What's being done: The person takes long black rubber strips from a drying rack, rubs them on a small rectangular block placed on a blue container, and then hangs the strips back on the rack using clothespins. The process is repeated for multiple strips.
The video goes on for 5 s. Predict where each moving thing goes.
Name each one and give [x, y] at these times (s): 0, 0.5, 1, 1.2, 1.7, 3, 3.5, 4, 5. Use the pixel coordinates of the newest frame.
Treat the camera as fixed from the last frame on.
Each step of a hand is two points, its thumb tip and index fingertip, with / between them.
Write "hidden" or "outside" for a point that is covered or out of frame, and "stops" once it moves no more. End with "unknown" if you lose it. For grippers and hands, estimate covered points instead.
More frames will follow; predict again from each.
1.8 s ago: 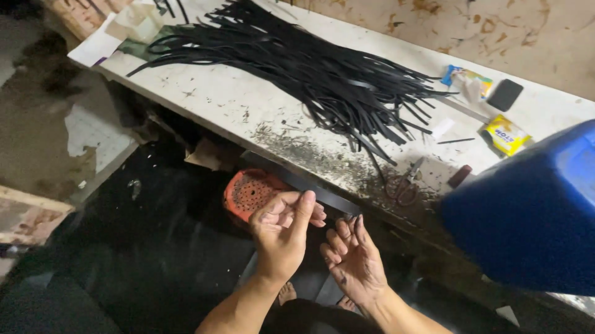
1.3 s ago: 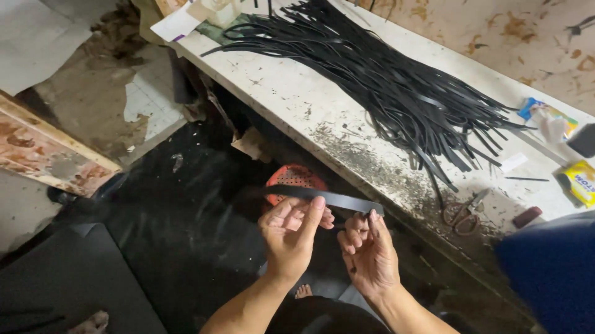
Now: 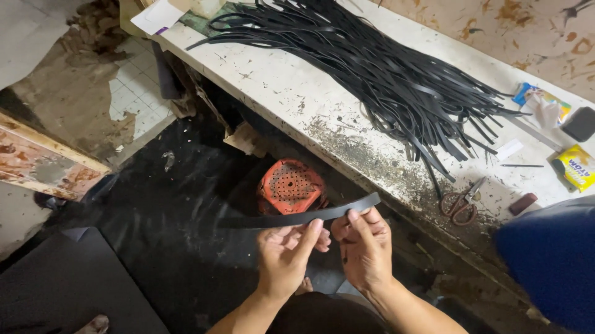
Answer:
long black rubber strip: [284, 220] [283, 225] [280, 223] [279, 225] [273, 229] [293, 219] [293, 211] [275, 187] [264, 73]
left hand: [320, 223]/[326, 234] [292, 230]/[301, 245] [295, 227]/[301, 237] [284, 230]/[294, 245] [289, 229]/[301, 243] [231, 247]/[229, 250] [218, 247]/[217, 257] [221, 217]/[223, 225] [220, 102]/[226, 116]
right hand: [353, 214]/[350, 220] [360, 204]/[363, 219] [337, 210]/[338, 219] [349, 202]/[350, 212] [335, 214]/[334, 221] [387, 162]/[395, 165] [375, 149]/[368, 166] [331, 135]/[340, 140] [313, 30]/[323, 35]

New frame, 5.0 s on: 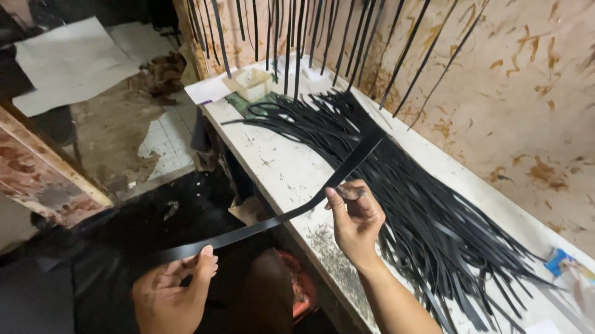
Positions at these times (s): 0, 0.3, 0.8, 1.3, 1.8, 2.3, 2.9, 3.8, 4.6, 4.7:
long black rubber strip: [265, 225] [265, 208] [266, 171] outside outside outside outside outside outside outside
left hand: [207, 247]/[210, 260] [215, 224]/[219, 234] [225, 187]/[223, 195] [208, 48]/[217, 71] outside [228, 21]/[235, 28] unknown
right hand: [329, 193]/[338, 202] [327, 181]/[334, 187] [319, 147]/[327, 152] outside outside outside outside unknown

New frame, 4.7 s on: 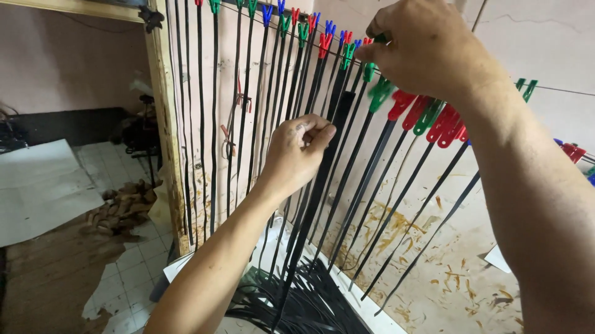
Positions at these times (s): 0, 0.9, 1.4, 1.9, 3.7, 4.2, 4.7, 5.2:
long black rubber strip: [314, 199] [322, 193] [323, 192] [321, 190] [230, 137] [227, 137] [229, 153] [238, 146]
left hand: [331, 134]/[331, 132] [346, 120]/[345, 130] [348, 119]/[347, 128] [334, 118]/[341, 114] [217, 130]/[225, 142] [213, 133]/[223, 147] [219, 145]/[226, 150] [257, 213]/[265, 214]
right hand: [357, 47]/[378, 46] [374, 34]/[373, 44] [367, 40]/[386, 60] [356, 44]/[385, 65] unknown

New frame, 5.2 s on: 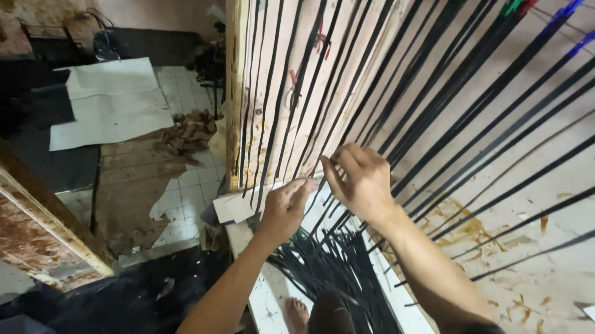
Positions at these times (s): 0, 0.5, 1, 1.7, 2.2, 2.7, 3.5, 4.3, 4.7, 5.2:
left hand: [309, 184]/[317, 185] [334, 270]/[336, 262] [339, 320]/[339, 309] outside/[342, 333] [338, 329]/[339, 327] outside outside outside outside outside
right hand: [325, 160]/[334, 169] [358, 257]/[368, 268] [361, 319]/outside outside outside outside outside outside outside outside

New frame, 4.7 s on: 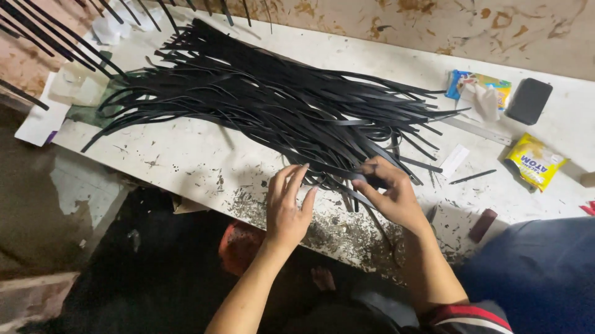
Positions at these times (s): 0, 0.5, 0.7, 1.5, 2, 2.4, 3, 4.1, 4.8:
long black rubber strip: [284, 151] [304, 148] [307, 132] [311, 135] [387, 162] [403, 177] [520, 273] outside hidden
left hand: [314, 186]/[308, 167] [325, 164]/[331, 153] [320, 147]/[326, 139] [337, 169]/[341, 168] [415, 223]/[390, 217] [461, 260]/[463, 254] [524, 301]/[532, 275] unknown
right hand: [352, 182]/[353, 178] [410, 178]/[399, 177] [409, 160]/[389, 158] [368, 221]/[367, 223] [443, 253]/[443, 258] [469, 273]/[467, 272] [513, 289]/[517, 291] outside outside

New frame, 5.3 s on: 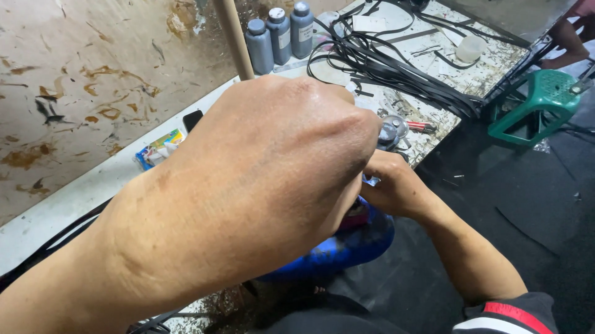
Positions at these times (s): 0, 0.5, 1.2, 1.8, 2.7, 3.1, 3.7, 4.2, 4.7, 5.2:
long black rubber strip: hidden [287, 179] [210, 217] [248, 212] [260, 204] [263, 200] [272, 197] stops
left hand: [344, 165]/[320, 173] [287, 177]/[255, 187] [219, 220]/[215, 218] [262, 215]/[262, 207] [322, 193]/[321, 197] [323, 193]/[323, 197] [328, 193]/[325, 196] stops
right hand: [357, 176]/[357, 181] [344, 185]/[344, 177] [338, 184]/[349, 183] [350, 185]/[361, 184] [348, 180]/[354, 185] [368, 179]/[372, 182] [373, 179]/[377, 182] [371, 182]/[371, 186] [372, 182]/[373, 186] [362, 183]/[366, 185]

